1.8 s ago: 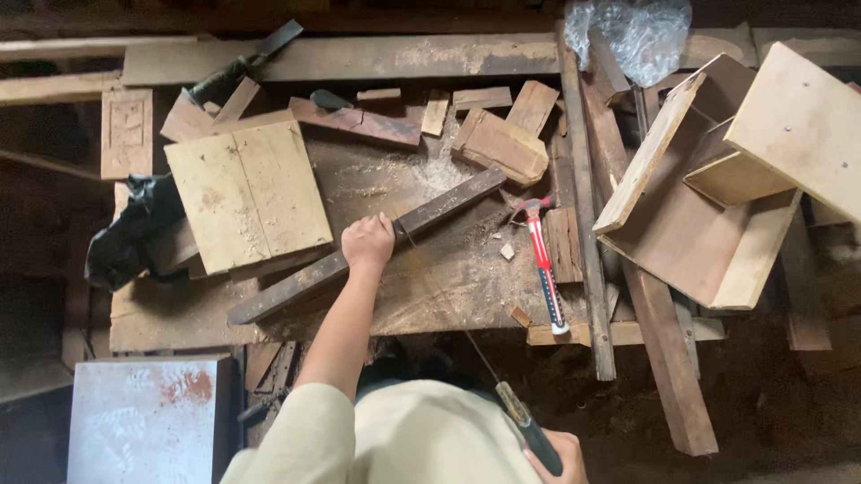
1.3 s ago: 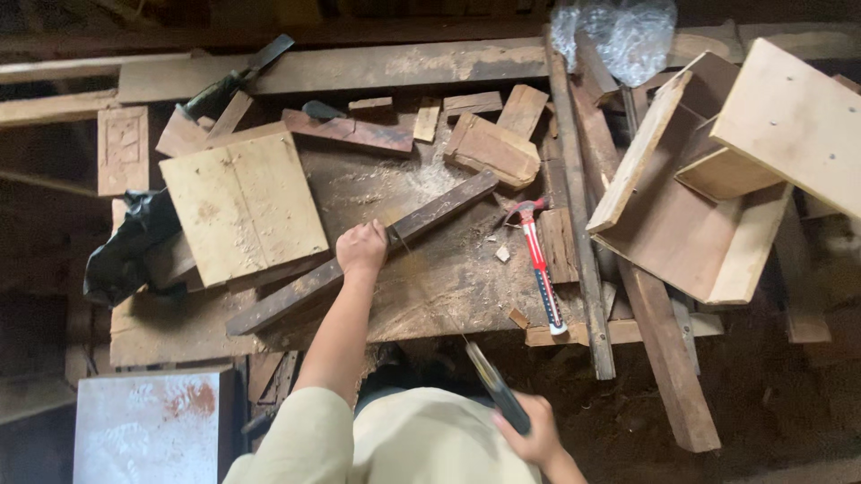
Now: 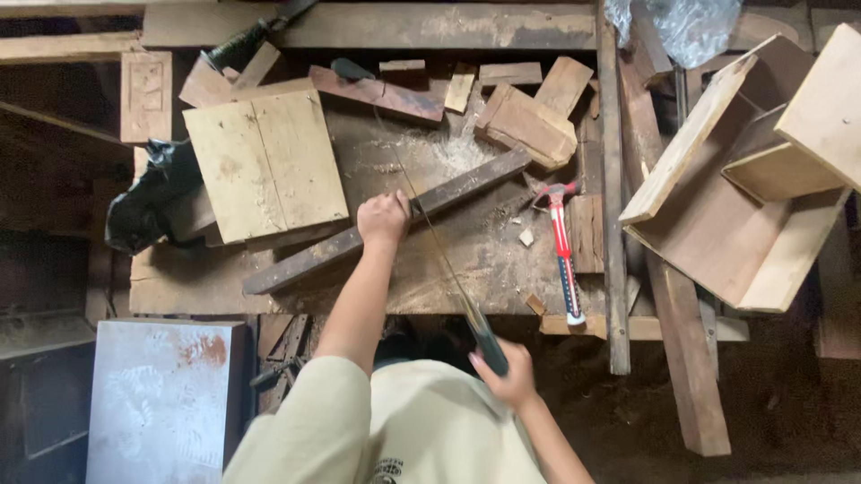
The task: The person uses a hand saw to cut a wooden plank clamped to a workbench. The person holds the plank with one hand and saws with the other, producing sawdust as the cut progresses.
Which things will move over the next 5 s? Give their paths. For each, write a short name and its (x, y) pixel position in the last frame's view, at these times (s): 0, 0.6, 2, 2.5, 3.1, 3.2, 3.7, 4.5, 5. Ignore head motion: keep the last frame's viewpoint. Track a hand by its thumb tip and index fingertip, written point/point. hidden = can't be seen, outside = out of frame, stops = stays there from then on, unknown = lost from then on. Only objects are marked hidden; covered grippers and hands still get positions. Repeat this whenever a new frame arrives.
hand saw with dark handle: (441, 253) (431, 226) (430, 224) (474, 318) (477, 320) (470, 310) (469, 309) (484, 332) (456, 271)
right hand: (479, 363)/(486, 363) (472, 339)/(479, 341) (471, 336)/(477, 339) (514, 424)/(519, 432) (520, 429)/(523, 436) (511, 414)/(515, 423) (514, 419)/(517, 424) (521, 435)/(525, 445) (498, 388)/(501, 391)

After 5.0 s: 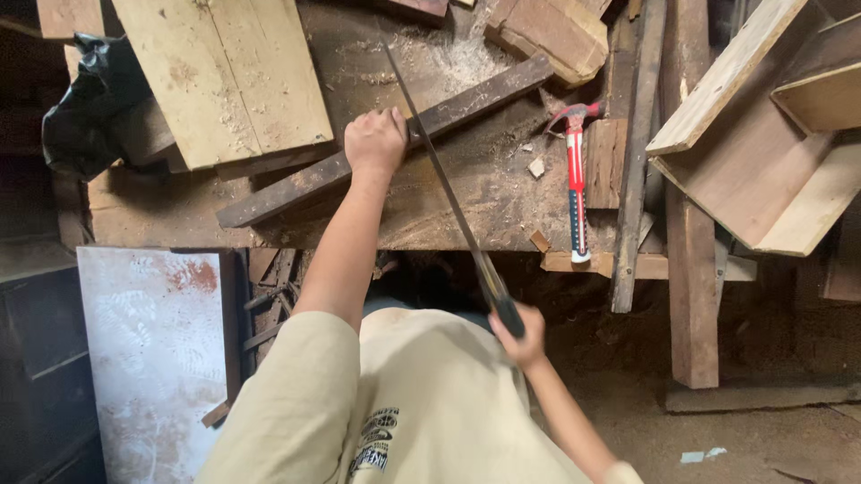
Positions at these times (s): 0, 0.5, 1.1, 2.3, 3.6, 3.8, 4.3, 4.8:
hand saw with dark handle: (453, 202) (428, 161) (489, 247) (456, 204) (484, 246) (460, 219) (482, 252) (457, 204)
right hand: (493, 325)/(497, 327) (469, 283)/(475, 285) (537, 396)/(533, 394) (498, 329)/(499, 336) (535, 365)/(538, 366) (502, 328)/(507, 331) (528, 365)/(532, 366) (499, 326)/(507, 328)

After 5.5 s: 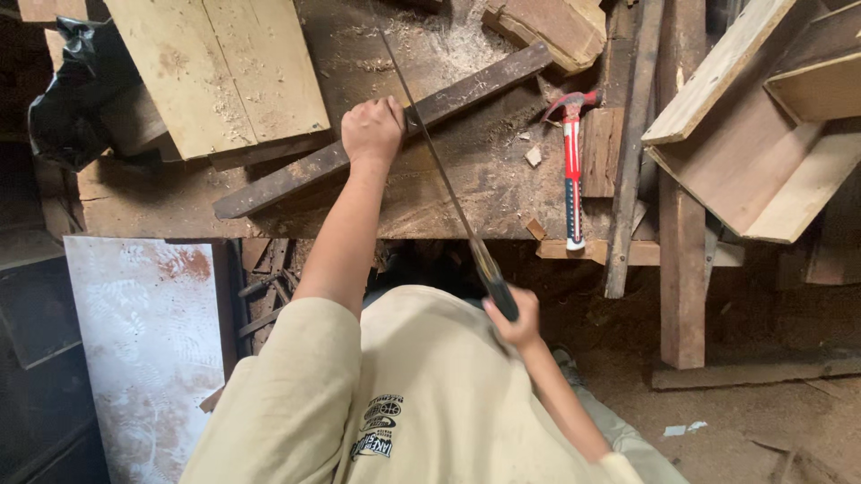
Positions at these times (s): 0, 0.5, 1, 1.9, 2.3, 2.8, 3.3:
hand saw with dark handle: (447, 183) (438, 158) (475, 236) (450, 193) (475, 237) (429, 149) (446, 183)
right hand: (490, 306)/(496, 309) (485, 286)/(490, 290) (519, 347)/(522, 347) (484, 296)/(490, 297) (521, 350)/(523, 353) (476, 281)/(484, 284) (487, 296)/(492, 298)

